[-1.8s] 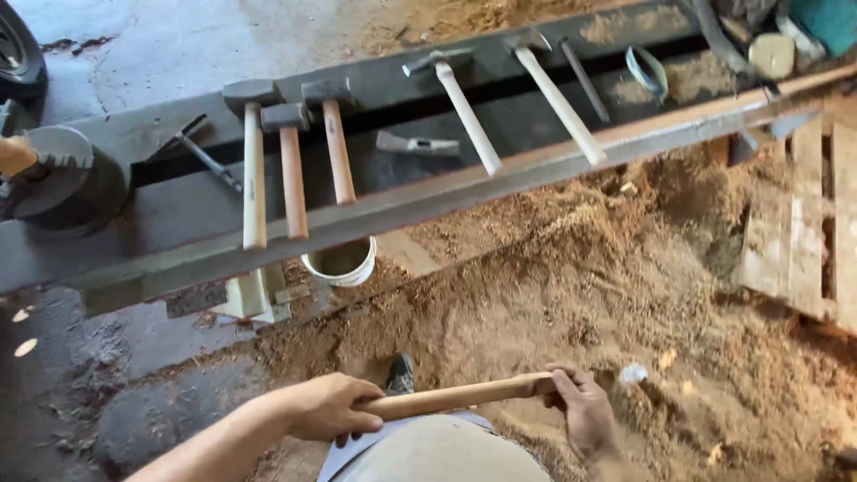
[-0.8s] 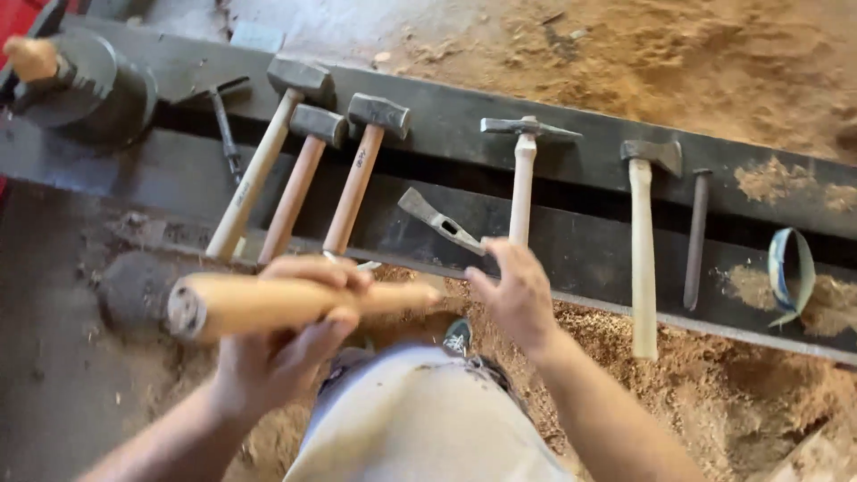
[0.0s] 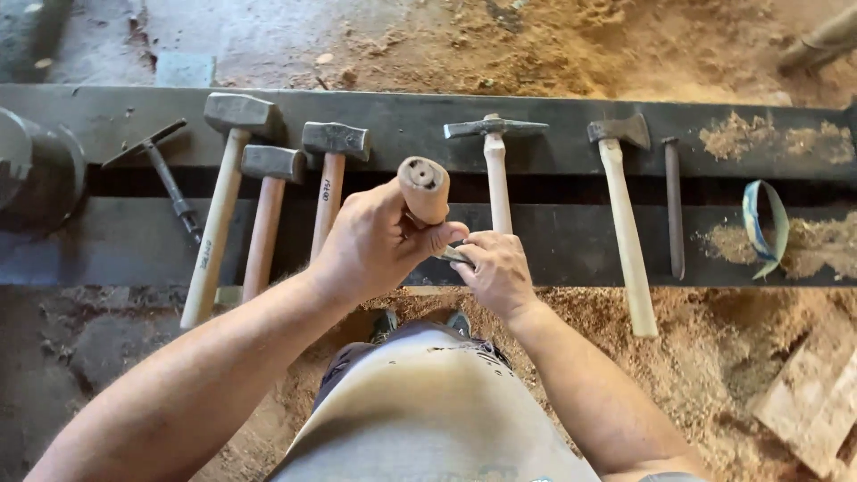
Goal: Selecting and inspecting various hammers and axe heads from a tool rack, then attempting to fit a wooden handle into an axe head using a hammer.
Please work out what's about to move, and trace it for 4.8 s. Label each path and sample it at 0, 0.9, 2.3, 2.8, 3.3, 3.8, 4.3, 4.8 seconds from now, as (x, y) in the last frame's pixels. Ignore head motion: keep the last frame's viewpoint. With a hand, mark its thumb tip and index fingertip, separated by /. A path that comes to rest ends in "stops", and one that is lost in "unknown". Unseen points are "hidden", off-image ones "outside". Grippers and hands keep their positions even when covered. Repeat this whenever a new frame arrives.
long wooden handle: (427, 204) (412, 220) (437, 200) (457, 187) (431, 211) (427, 221) (441, 209) (435, 221)
metal pick-axe head: (454, 254) (455, 255) hidden (435, 264) (395, 246) (398, 249) (407, 251) (407, 255)
short sledgehammer with marked wooden handle: (329, 191) (329, 191) (329, 191) (329, 191) (329, 191) (324, 186) (279, 98) (357, 162)
left hand: (450, 226)/(428, 214) (439, 232)/(418, 224) (444, 223)/(421, 213) (443, 226)/(447, 183) (361, 249)/(343, 207) (318, 235)/(315, 231) (74, 257)/(85, 89) (108, 304)/(187, 128)
right hand: (455, 266)/(457, 253) (454, 267)/(455, 255) (450, 265)/(463, 260) (388, 188)/(385, 176) (396, 176)/(414, 209) (401, 181)/(417, 216) (404, 175)/(422, 195) (408, 179)/(424, 205)

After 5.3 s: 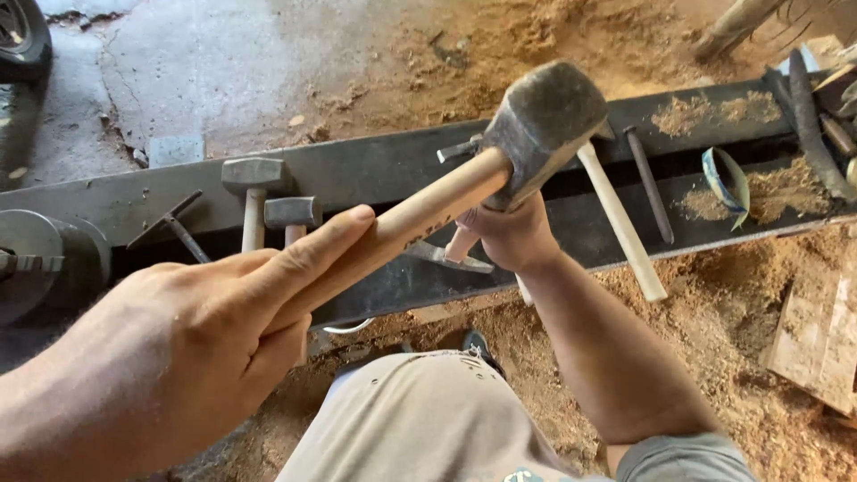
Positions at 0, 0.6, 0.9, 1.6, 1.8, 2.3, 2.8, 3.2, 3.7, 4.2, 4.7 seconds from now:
long wooden handle: (465, 238) (460, 251) (468, 235) (475, 224) (476, 228) (476, 232) (470, 258) (473, 230) (576, 250) (606, 239) (552, 258)
metal pick-axe head: (446, 258) (456, 263) (448, 255) (454, 262) (454, 260) (454, 261) (458, 269) (435, 260) (451, 252) (475, 221) (401, 259)
short sledgehammer with marked wooden handle: (422, 218) (428, 252) (410, 225) (405, 223) (431, 171) (381, 182) (400, 270) (347, 279) (337, 230) (365, 231) (355, 251)
left hand: (292, 328)/(356, 201) (335, 355)/(342, 323) (314, 351)/(316, 307) (304, 358)/(318, 285) (314, 351)/(327, 274) (292, 350)/(288, 284) (320, 397)/(301, 383) (329, 386)/(336, 358) (340, 291)/(329, 257) (368, 282)/(347, 243) (425, 293)/(445, 279)
right hand: (459, 205)/(475, 204) (442, 207)/(461, 203) (443, 211)/(458, 169) (446, 205)/(483, 219) (438, 204)/(456, 217) (435, 207)/(452, 219) (447, 216)/(472, 172) (431, 231)/(446, 237) (577, 240)/(571, 255) (805, 255)/(737, 255) (757, 251)/(689, 233)

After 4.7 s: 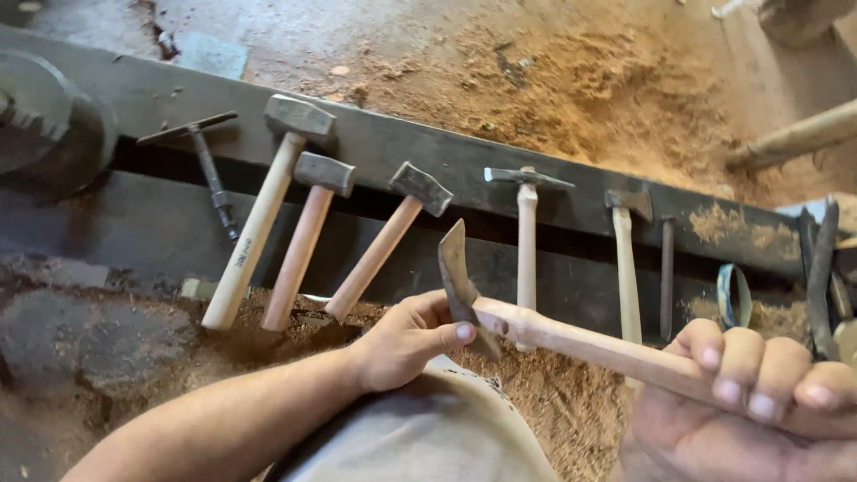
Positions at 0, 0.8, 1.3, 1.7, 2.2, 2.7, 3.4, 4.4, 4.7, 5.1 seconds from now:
long wooden handle: (629, 359) (562, 368) (564, 373) (558, 361) (557, 407) (467, 395) (432, 395) (460, 421) (462, 423) (456, 428)
metal pick-axe head: (462, 292) (550, 393) (577, 453) (579, 411) (567, 382) (415, 326) (363, 334) (366, 374) (370, 378) (361, 380)
left hand: (470, 333)/(488, 322) (491, 411)/(522, 356) (523, 449)/(551, 399) (518, 430)/(541, 377) (512, 412)/(534, 375) (416, 373)/(419, 377) (351, 383)/(366, 364) (411, 480)/outside outside outside
right hand: outside/(802, 405) (613, 370)/(563, 367) (604, 356)/(545, 347) (583, 373)/(546, 369) (557, 396)/(566, 403) (502, 413)/(508, 405) (481, 423)/(492, 406) (491, 426)/(500, 435) (481, 424)/(501, 440) (469, 431)/(481, 441)

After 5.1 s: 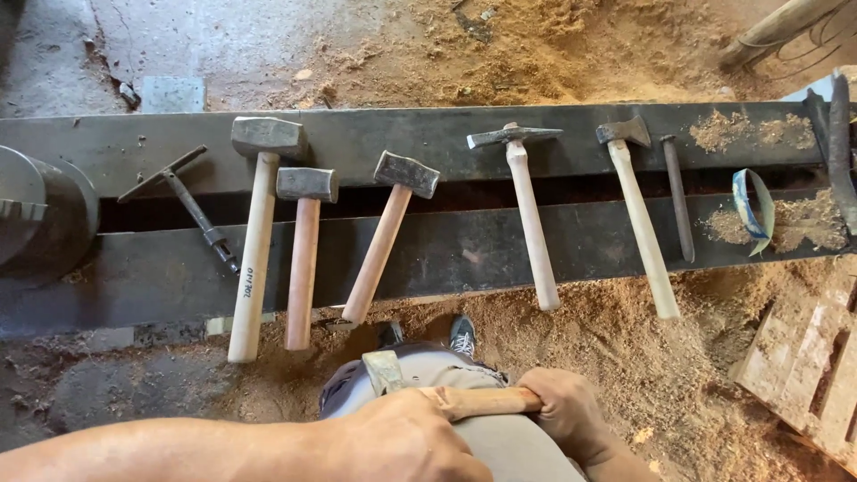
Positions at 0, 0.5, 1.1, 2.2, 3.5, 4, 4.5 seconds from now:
long wooden handle: (493, 400) (502, 394) (509, 342) (487, 353) (532, 376) (543, 385) (530, 347)
metal pick-axe head: (388, 376) (390, 362) (449, 269) (404, 286) (377, 304) (385, 307) (363, 296)
left hand: outside outside/(457, 480) (428, 336)/(420, 354) (405, 337)/(397, 337) (393, 371)/(405, 356) (390, 377)/(400, 388) (394, 346)/(390, 358)
right hand: (508, 399)/(522, 406) (533, 394)/(544, 404) (522, 393)/(538, 395) (530, 388)/(534, 359) unknown

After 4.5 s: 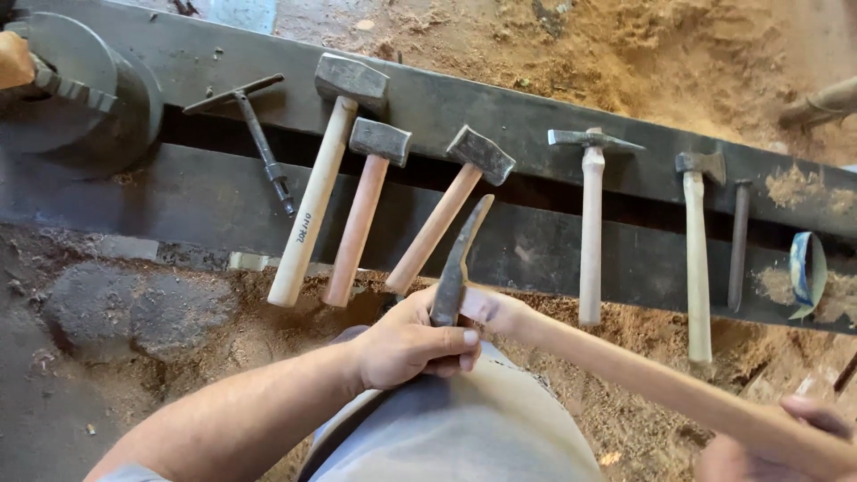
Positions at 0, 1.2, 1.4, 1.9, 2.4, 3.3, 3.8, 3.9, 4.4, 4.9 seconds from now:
long wooden handle: (636, 374) (645, 409) (641, 413) (629, 406) (632, 360) (569, 394) (715, 370) (729, 343) (688, 158) (678, 136)
metal pick-axe head: (454, 277) (451, 285) (451, 282) (455, 279) (459, 283) (581, 353) (532, 278) (544, 273) (623, 182) (633, 179)
short sledgehammer with marked wooden handle: (443, 213) (443, 213) (443, 213) (443, 213) (443, 213) (443, 213) (443, 213) (443, 213) (456, 205) (466, 214)
left hand: (480, 337)/(469, 347) (497, 340)/(504, 322) (496, 340)/(506, 326) (483, 345)/(487, 354) (484, 345)/(477, 356) (531, 416)/(576, 362) (545, 316)/(536, 333) (552, 305)/(546, 308) (468, 262)/(451, 221) (497, 253)/(479, 246)

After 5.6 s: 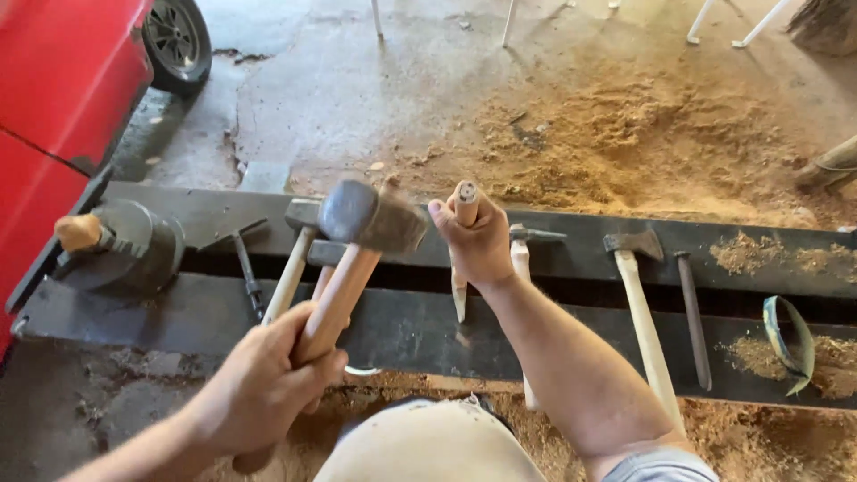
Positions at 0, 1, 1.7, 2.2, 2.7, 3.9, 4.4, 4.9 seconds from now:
long wooden handle: (463, 228) (464, 230) (463, 232) (459, 232) (463, 233) (451, 228) (452, 240) (486, 252)
metal pick-axe head: (459, 288) (452, 292) (455, 290) (459, 296) (465, 302) (461, 301) (471, 315) (457, 289)
short sledgehammer with marked wooden handle: (335, 305) (370, 231) (397, 162) (351, 217) (369, 252) (329, 207) (376, 263) (341, 321)
left hand: (341, 360)/(329, 358) (361, 314)/(349, 312) (388, 265)/(369, 296) (351, 281)/(337, 300) (368, 310)/(349, 313) (357, 279)/(331, 312) (382, 325)/(365, 327) (344, 366)/(331, 371)
right hand: (436, 208)/(457, 229) (436, 212)/(453, 232) (434, 218)/(456, 237) (434, 221)/(458, 238) (435, 227)/(470, 244) (446, 242)/(446, 245) (431, 234)/(453, 247) (466, 232)/(490, 255)

